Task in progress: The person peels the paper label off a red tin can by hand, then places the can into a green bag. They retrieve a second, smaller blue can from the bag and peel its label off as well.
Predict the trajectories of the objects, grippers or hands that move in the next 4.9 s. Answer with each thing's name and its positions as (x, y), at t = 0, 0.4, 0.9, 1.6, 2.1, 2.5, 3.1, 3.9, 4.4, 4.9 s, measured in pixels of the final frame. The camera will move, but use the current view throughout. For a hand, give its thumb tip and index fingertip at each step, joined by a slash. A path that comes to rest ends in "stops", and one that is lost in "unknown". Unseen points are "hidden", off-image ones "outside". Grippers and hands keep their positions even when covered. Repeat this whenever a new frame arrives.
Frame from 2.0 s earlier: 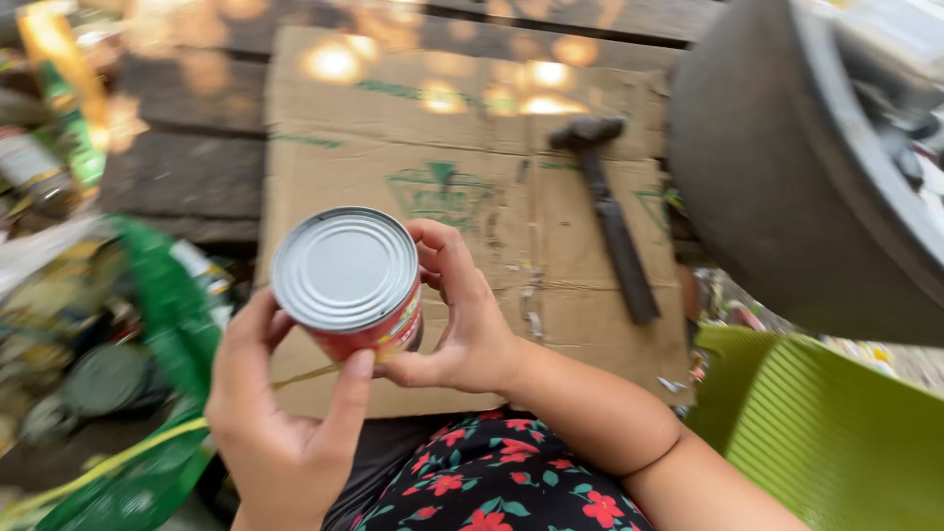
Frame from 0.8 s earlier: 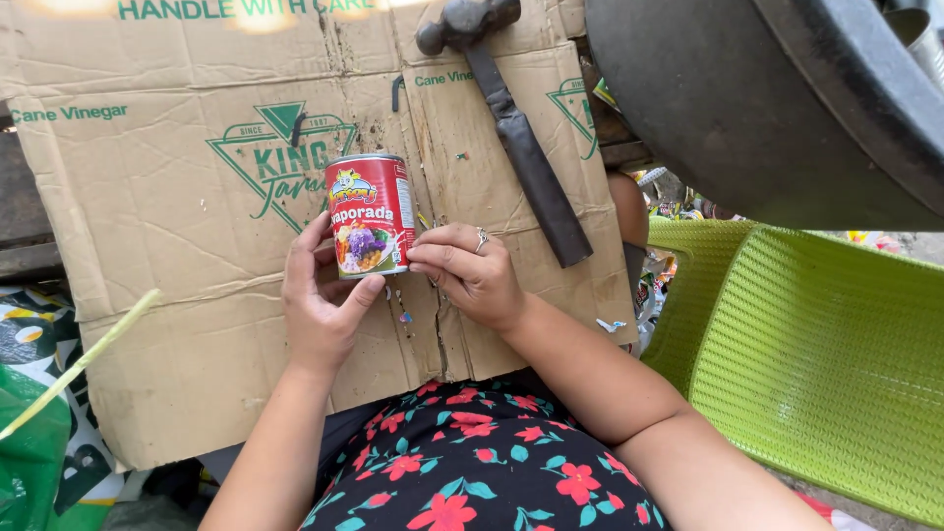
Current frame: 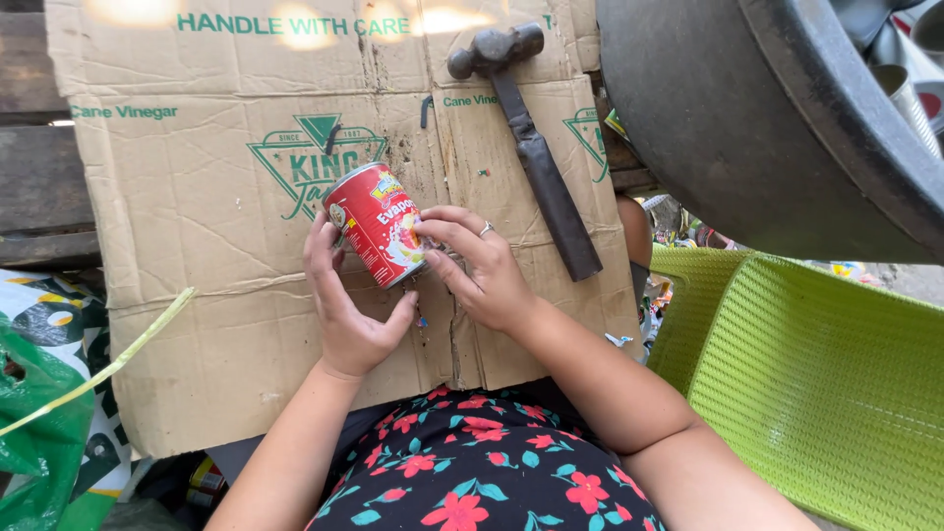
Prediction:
evaporated milk tin can: (379, 224) (375, 226) (399, 225) (380, 215) (383, 208) (384, 209) (384, 208) stops
red paper label: (379, 224) (375, 226) (399, 225) (380, 215) (383, 208) (384, 209) (384, 208) stops
left hand: (421, 288)/(331, 224) (397, 299)/(324, 227) (408, 295)/(330, 234) (401, 281)/(338, 232) (398, 266)/(369, 235) (389, 264)/(376, 242) (410, 258)/(379, 236) stops
right hand: (429, 252)/(414, 227) (416, 247)/(412, 223) (434, 228)/(438, 201) (417, 251)/(402, 226) (415, 252)/(407, 241) (419, 247)/(416, 235) (413, 249)/(411, 241) (406, 250)/(407, 244) stops

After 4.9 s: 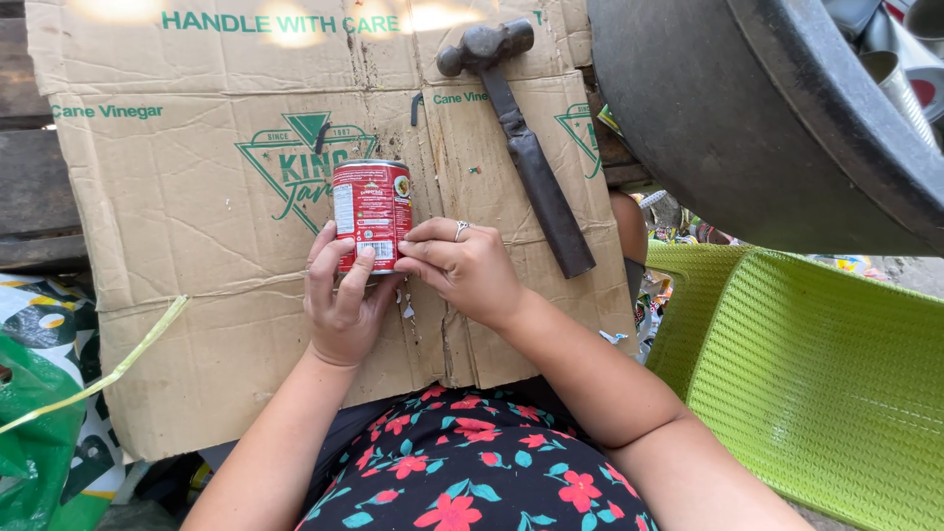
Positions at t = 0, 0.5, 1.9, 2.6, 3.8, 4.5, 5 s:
evaporated milk tin can: (372, 217) (372, 216) (377, 217) (363, 214) (355, 214) stops
left hand: (401, 263)/(371, 245) (400, 262)/(372, 242) (390, 257)/(332, 210) (400, 251)/(303, 195) (407, 260)/(305, 191) (398, 261)/(308, 195) (394, 263)/(311, 196)
right hand: (401, 259)/(402, 253) (401, 258)/(399, 256) (422, 253)/(420, 255) (417, 247)/(415, 247) (415, 252)/(418, 252) (405, 257)/(409, 255) (410, 246)/(414, 248)

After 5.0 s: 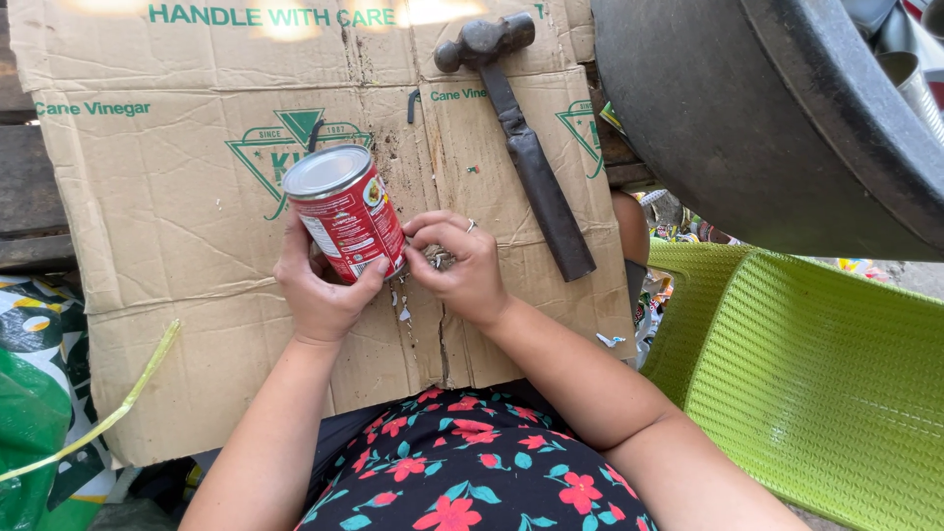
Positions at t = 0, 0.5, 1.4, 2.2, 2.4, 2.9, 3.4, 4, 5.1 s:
left hand: (390, 264)/(305, 197) (387, 259)/(293, 192) (396, 256)/(302, 180) (387, 249)/(296, 178) (383, 251)/(291, 185) (383, 259)/(287, 192) (395, 265)/(292, 191) stops
right hand: (405, 248)/(410, 250) (397, 258)/(398, 255) (396, 257)/(398, 256) (405, 245)/(404, 245) (419, 223)/(416, 228) (395, 261)/(398, 256) (396, 269)/(401, 255) (419, 252)/(421, 255) (392, 277)/(412, 249)

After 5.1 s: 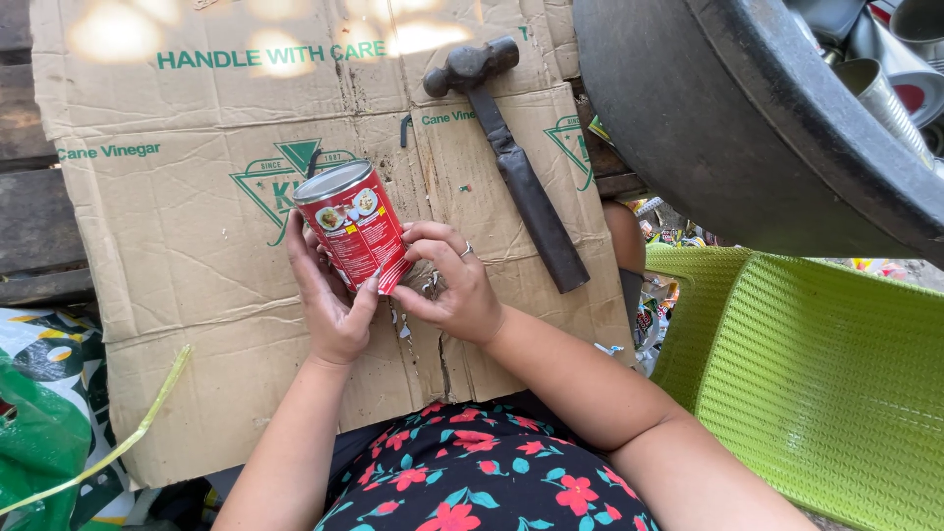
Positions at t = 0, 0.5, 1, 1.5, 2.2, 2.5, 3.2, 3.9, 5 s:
evaporated milk tin can: (352, 229) (359, 226) (350, 237) (354, 230) (346, 241) (354, 238) (341, 244) stops
red paper label: (358, 236) (363, 228) (361, 244) (361, 230) (383, 256) (395, 260) (388, 273) (396, 301) (384, 314)
left hand: (384, 281)/(295, 213) (388, 283)/(309, 214) (400, 282)/(290, 222) (382, 279)/(302, 217) (392, 281)/(283, 233) (381, 280)/(293, 223) (389, 283)/(280, 228) (394, 282)/(290, 225) (396, 283)/(294, 231)
right hand: (388, 286)/(406, 258) (415, 266)/(414, 263) (402, 278)/(405, 273) (418, 273)/(420, 271) (405, 279)/(411, 267) (421, 270)/(425, 269) (397, 280)/(403, 272) stops

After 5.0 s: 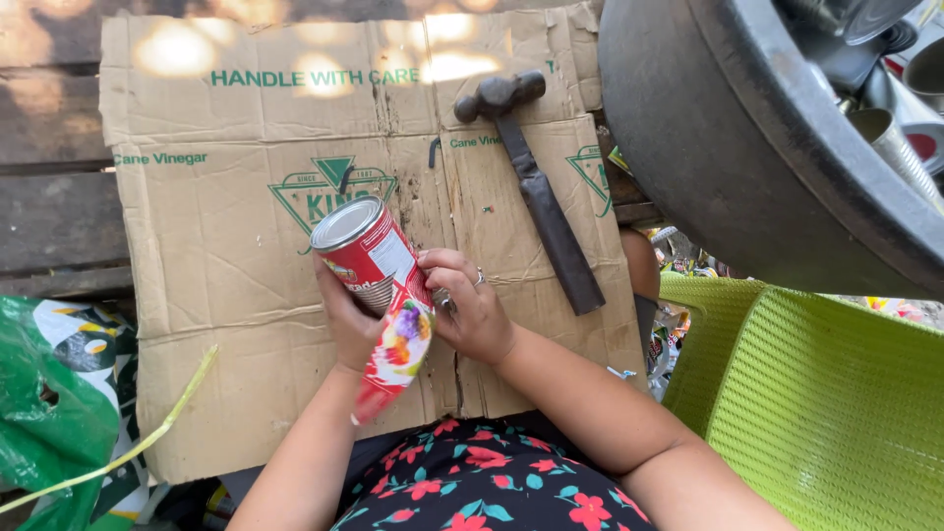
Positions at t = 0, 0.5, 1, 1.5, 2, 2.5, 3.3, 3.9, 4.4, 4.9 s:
red paper label: (404, 324) (435, 318) (397, 326) (429, 321) (447, 316) (456, 318) (463, 303) (443, 317) (458, 298) (433, 321)
left hand: (415, 295)/(322, 240) (395, 294)/(317, 233) (415, 286)/(313, 230) (409, 299)/(319, 237) (420, 301)/(310, 237) (424, 293)/(313, 235) (415, 292)/(313, 232) (418, 294)/(318, 237) (403, 288)/(308, 240) (399, 287)/(314, 225)
right hand: (415, 298)/(428, 283) (418, 293)/(433, 277) (409, 295)/(418, 275) (414, 295)/(426, 279) (412, 281)/(420, 270) (417, 270)/(425, 269) (431, 261)/(436, 263) (411, 266)/(416, 262) (411, 259)/(421, 245) (403, 274)/(415, 265)

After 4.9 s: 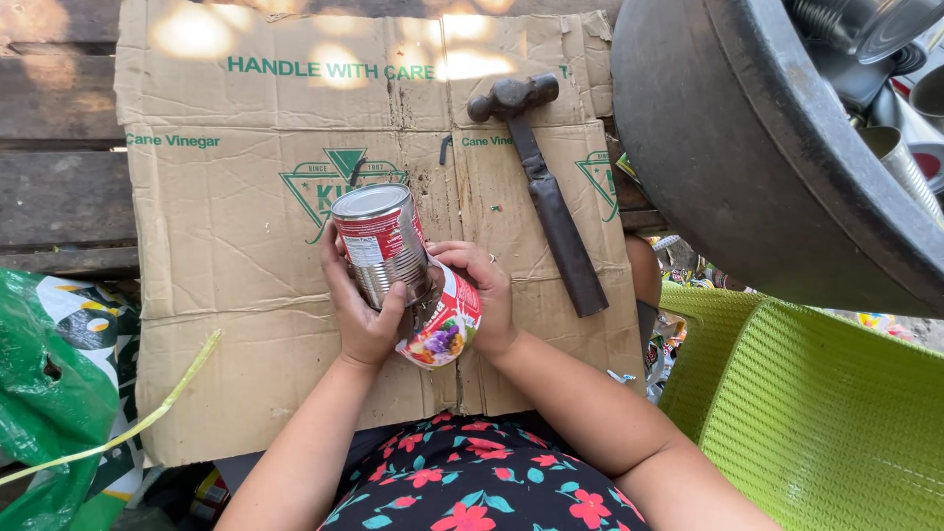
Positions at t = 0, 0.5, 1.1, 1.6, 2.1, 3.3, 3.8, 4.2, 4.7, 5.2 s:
evaporated milk tin can: (382, 246) (372, 249) (395, 258) (390, 260) (396, 265) (403, 266) (403, 267) (394, 274) (408, 278) (406, 275)
red paper label: (447, 317) (488, 307) (479, 340) (503, 332) (492, 339) (479, 332) (480, 337) (484, 335) (495, 345) (486, 350)
left hand: (415, 282)/(334, 218) (400, 286)/(337, 231) (430, 310)/(355, 231) (410, 297)/(354, 235) (408, 309)/(361, 243) (452, 311)/(367, 244) (454, 311)/(367, 244) (416, 311)/(361, 247) (443, 335)/(375, 239) (405, 316)/(364, 254)
right hand: (420, 269)/(432, 262) (461, 252)/(462, 244) (433, 270)/(444, 260) (452, 254)/(437, 270) (440, 266)/(452, 251) (440, 271)/(453, 231) (447, 269)/(437, 236) (489, 246)/(468, 243) (442, 277)/(451, 230) (467, 251)/(452, 254)

